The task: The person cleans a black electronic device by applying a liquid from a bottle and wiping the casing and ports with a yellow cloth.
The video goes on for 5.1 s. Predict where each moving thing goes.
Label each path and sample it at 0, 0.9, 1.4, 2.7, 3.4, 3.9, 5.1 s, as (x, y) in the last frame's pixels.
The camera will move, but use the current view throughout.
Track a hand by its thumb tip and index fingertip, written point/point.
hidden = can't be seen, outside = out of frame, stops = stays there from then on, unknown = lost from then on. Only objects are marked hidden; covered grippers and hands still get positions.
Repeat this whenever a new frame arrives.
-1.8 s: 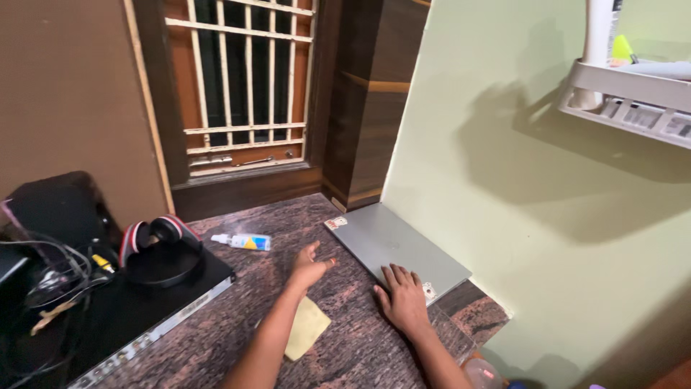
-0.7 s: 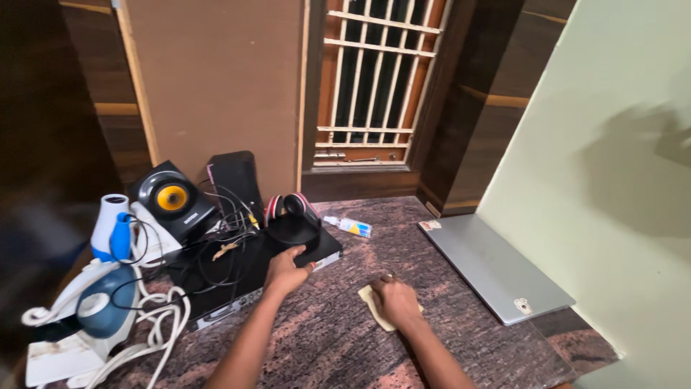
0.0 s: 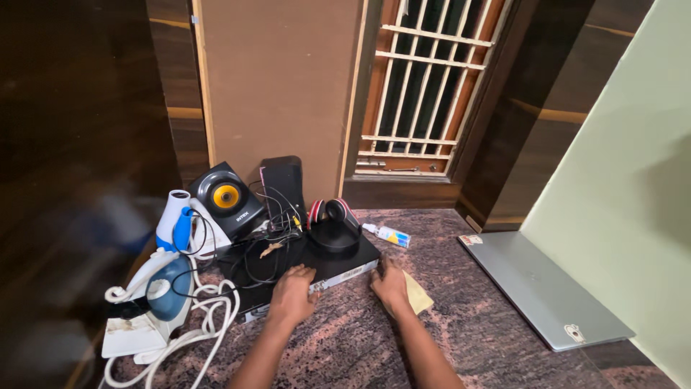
black DVD player: (299, 267) (303, 272) (303, 270) (306, 263) (327, 269) (336, 266) (369, 273)
left hand: (316, 293)/(312, 270) (310, 302)/(310, 277) (317, 302)/(314, 272) (312, 275)/(310, 245) (328, 274)/(329, 242) (337, 259)/(340, 229) (388, 243)/(363, 242)
right hand: (374, 270)/(382, 254) (380, 263)/(383, 263) (372, 264)/(383, 266) (383, 256)/(397, 231) (415, 254)/(410, 242) (408, 264)/(423, 251) (395, 308)/(420, 306)

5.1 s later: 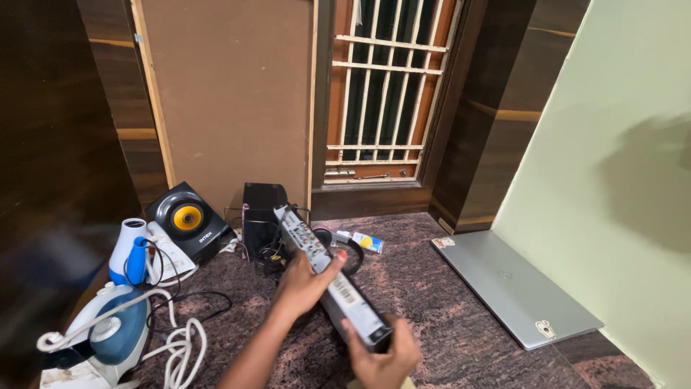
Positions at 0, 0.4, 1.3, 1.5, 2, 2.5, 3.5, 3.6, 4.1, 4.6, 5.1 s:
black DVD player: (329, 286) (301, 292) (262, 304) (253, 310) (252, 312) (251, 312) (256, 314) (255, 315) (264, 318) (274, 313) (276, 311)
yellow cloth: (404, 384) (404, 384) (350, 343) (337, 301) (314, 257) (329, 249) (357, 257) (356, 270) (351, 280) (362, 288) (381, 291)
left hand: (343, 254)/(321, 255) (307, 279)/(282, 264) (263, 285)/(266, 241) (259, 294)/(267, 241) (253, 304)/(268, 248) (251, 307)/(271, 249) (253, 314)/(278, 254) (254, 314)/(279, 253) (256, 306)/(271, 254) (183, 311)/(190, 283) (199, 305)/(197, 293)
right hand: (350, 321)/(376, 316) (297, 367)/(327, 326) (363, 316)/(358, 314) (343, 269)/(336, 265) (315, 223)/(311, 212) (331, 211)/(324, 213) (347, 223)/(352, 218) (336, 240)/(338, 225) (330, 261)/(331, 245) (347, 257)/(351, 248) (370, 257)/(378, 255)

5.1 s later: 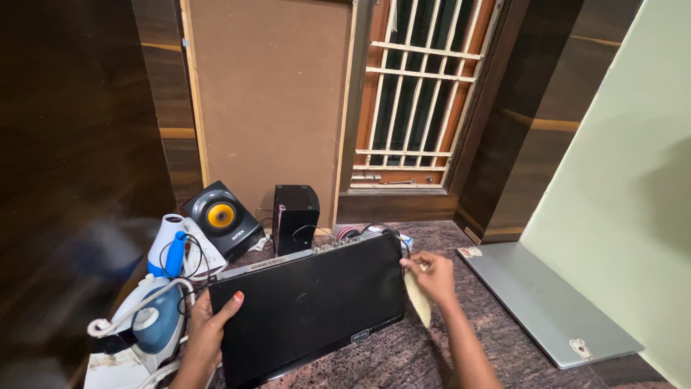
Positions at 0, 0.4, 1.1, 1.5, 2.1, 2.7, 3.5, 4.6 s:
black DVD player: (311, 308) (310, 309) (315, 301) (316, 297) (307, 299) (301, 297) (302, 296) (296, 290)
yellow cloth: (418, 296) (424, 266) (415, 267) (230, 276) (401, 254) (387, 270) (287, 256) (417, 294)
left hand: (240, 296)/(237, 285) (232, 302)/(229, 288) (237, 282)/(242, 270) (222, 280)/(236, 276) (221, 280)/(235, 274) (218, 278)/(233, 276) (226, 280)/(231, 278) (224, 276)/(225, 270)
right hand: (402, 261)/(411, 260) (421, 234)/(424, 229) (428, 248)/(444, 240) (236, 309)/(242, 270) (395, 264)/(404, 256) (386, 287)/(378, 266) (285, 281)/(281, 253) (418, 264)/(422, 264)

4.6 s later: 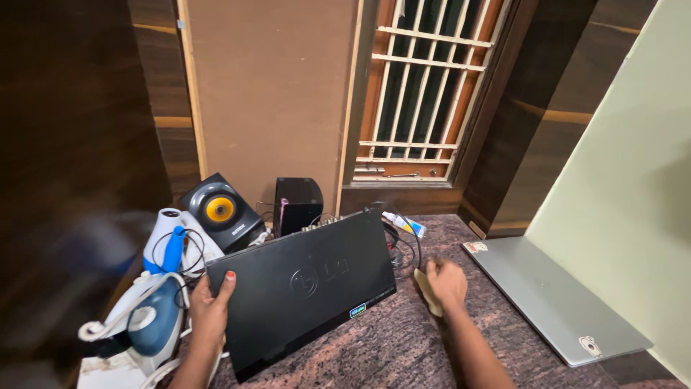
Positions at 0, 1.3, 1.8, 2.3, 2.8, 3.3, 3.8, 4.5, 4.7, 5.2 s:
small white spray bottle: (406, 225) (408, 229) (423, 229) (444, 237) (402, 267) (378, 300) (383, 297) (319, 300) (318, 297) (346, 290)
left hand: (230, 275)/(230, 268) (239, 273)/(237, 263) (244, 271)/(241, 261) (250, 279)/(244, 265) (247, 284)/(242, 273) (242, 288)/(236, 276) (234, 287)/(238, 281) (230, 288)/(236, 298) (232, 286)/(237, 297) (235, 289)/(241, 291)
right hand: (430, 261)/(433, 261) (414, 240)/(422, 230) (430, 243)/(436, 235) (448, 230)/(442, 230) (420, 248)/(400, 243) (384, 263)/(372, 284) (388, 263)/(380, 284) (324, 266)/(322, 297) (323, 259)/(319, 292) (354, 253)/(344, 283)

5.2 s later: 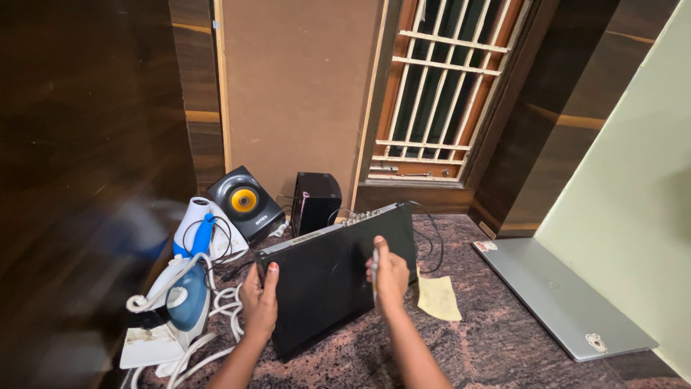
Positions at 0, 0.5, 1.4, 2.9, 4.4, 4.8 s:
yellow cloth: (437, 297) (437, 297) (437, 297) (459, 255) (376, 226) (339, 232)
small white spray bottle: (375, 270) (420, 271) (454, 268) (486, 272) stops
left hand: (274, 266)/(278, 269) (280, 266)/(281, 268) (287, 270)/(282, 265) (289, 268)/(284, 267) (279, 271)/(280, 279) (284, 279)/(281, 276)
right hand: (380, 239)/(369, 265) (428, 238)/(412, 263) (464, 240)/(450, 257) (456, 267)/(471, 262) (354, 247)/(362, 223) (318, 258)/(316, 239)

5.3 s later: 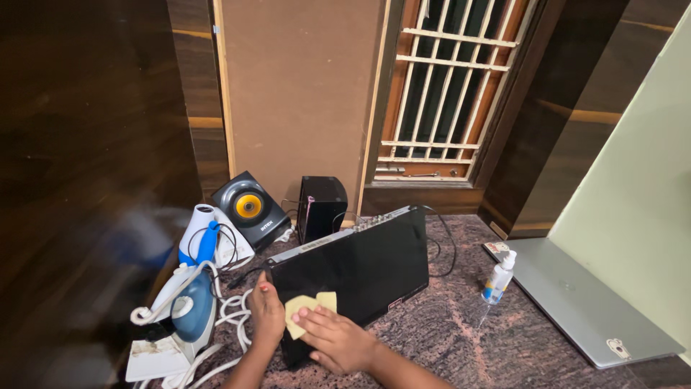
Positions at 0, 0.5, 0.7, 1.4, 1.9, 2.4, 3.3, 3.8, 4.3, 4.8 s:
yellow cloth: (309, 312) (302, 297) (308, 299) (317, 293) (336, 273) (301, 299) (394, 241) (441, 232) (453, 237) (453, 240)
left hand: (266, 283)/(272, 272) (257, 287)/(266, 268) (260, 279)/(270, 271) (279, 273)/(283, 280) (270, 276)/(277, 291) (250, 280)/(278, 272) (289, 279)/(287, 276) (289, 278)/(285, 257) (339, 251)/(331, 216) (413, 243)/(393, 227)
right hand: (310, 351)/(301, 328) (294, 343)/(283, 305) (302, 336)/(289, 304) (303, 338)/(299, 291) (317, 309)/(325, 264) (285, 349)/(279, 299) (373, 258)/(388, 231) (433, 233)/(440, 226) (444, 237)/(446, 235) (433, 248)/(453, 242)

